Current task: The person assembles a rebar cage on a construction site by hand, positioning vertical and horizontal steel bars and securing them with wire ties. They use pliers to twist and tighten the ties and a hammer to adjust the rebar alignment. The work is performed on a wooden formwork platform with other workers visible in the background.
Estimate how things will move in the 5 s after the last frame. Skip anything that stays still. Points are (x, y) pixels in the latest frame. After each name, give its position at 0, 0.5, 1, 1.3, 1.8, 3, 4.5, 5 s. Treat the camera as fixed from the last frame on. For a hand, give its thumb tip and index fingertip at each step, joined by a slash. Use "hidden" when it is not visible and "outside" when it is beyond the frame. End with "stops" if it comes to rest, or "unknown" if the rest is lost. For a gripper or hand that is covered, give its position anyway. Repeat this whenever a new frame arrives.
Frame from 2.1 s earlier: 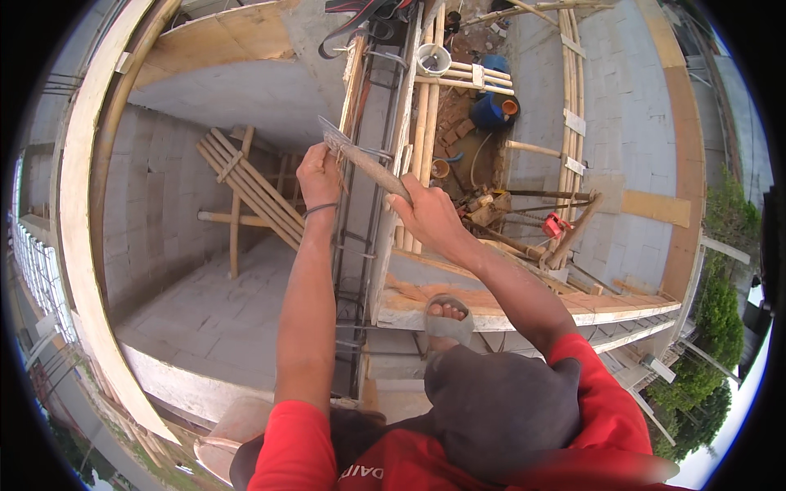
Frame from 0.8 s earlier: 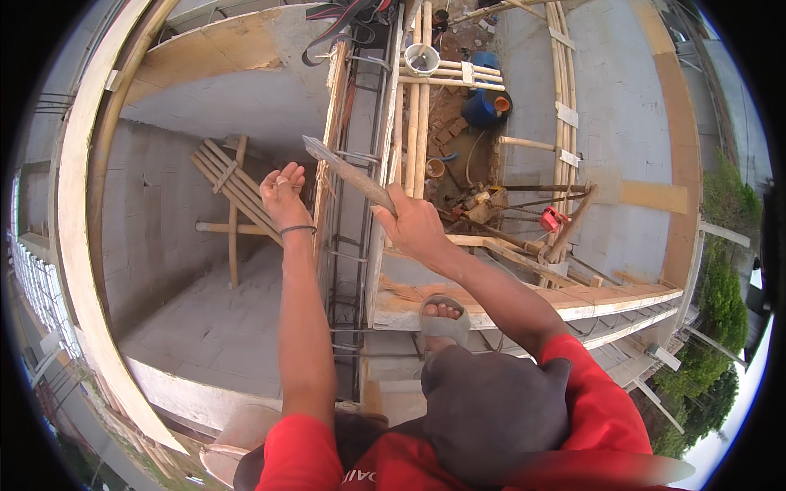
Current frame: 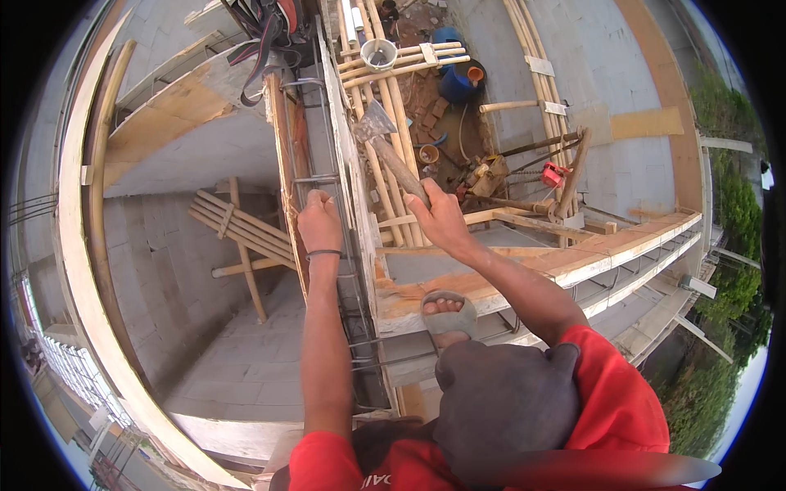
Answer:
hatchet-style hammer with pipe handle: (392, 157) (392, 159) (390, 167) (386, 195) (392, 190) (384, 182) (250, 394) (274, 489)
left hand: (329, 201)/(329, 198) (334, 188)/(334, 183) (347, 186)/(348, 179) (347, 190)/(348, 180) (350, 191)/(343, 179) (364, 213)/(344, 206) outside/(217, 490) (303, 449)/(298, 443)
right hand: (409, 198)/(423, 200) (410, 199)/(420, 200) (414, 209)/(422, 205) (415, 226)/(426, 213) (423, 226)/(432, 213) (411, 221)/(423, 205) (281, 366)/(253, 369) (300, 487)/(297, 485)

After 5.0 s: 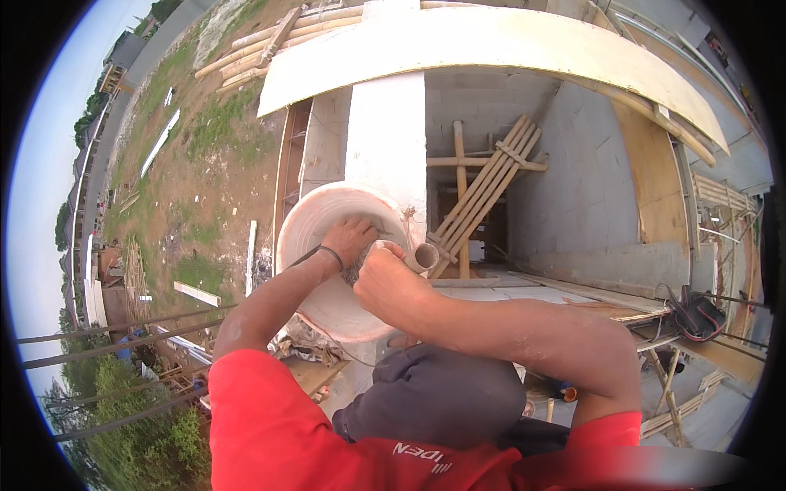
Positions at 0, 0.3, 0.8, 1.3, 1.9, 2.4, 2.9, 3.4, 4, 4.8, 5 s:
hatchet-style hammer with pipe handle: (415, 258) (418, 253) (390, 209) (433, 235) hidden hidden hidden hidden hidden hidden hidden
thin tie wire: hidden hidden (345, 273) (457, 190) (610, 351) (615, 328) (599, 349) (600, 333) (599, 336) (606, 329) (600, 333)
left hand: (362, 242)/(368, 236) (371, 255)/(378, 248) (319, 291)/(324, 289) (419, 179)/(406, 188) (613, 318)/(611, 312) (614, 295)/(613, 293) (604, 323)/(600, 318) (611, 293)/(607, 287) (609, 303)/(607, 295) (583, 351)/(602, 334) (576, 353)/(599, 340)
right hand: (402, 289)/(404, 284) (409, 268)/(409, 261) (390, 246)/(395, 241) (493, 260)/(477, 250) (611, 384)/(610, 383) (616, 363)/(614, 362) (593, 368)/(593, 369) (586, 367)/(588, 366) (582, 370)/(586, 366) (596, 351)/(594, 354) (578, 368)/(578, 369)

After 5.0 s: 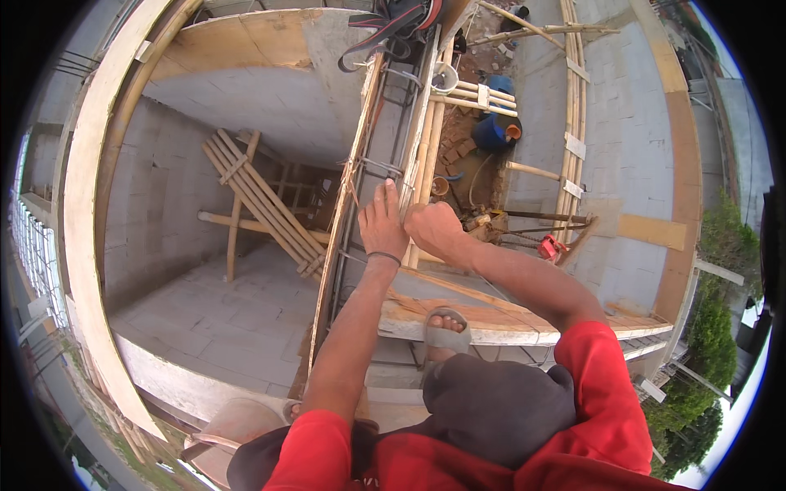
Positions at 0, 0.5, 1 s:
left hand: (402, 216)/(391, 183) (404, 218)/(379, 180) (408, 224)/(377, 206)
right hand: (418, 227)/(420, 223) (399, 194)/(404, 191) (401, 190)/(411, 189)

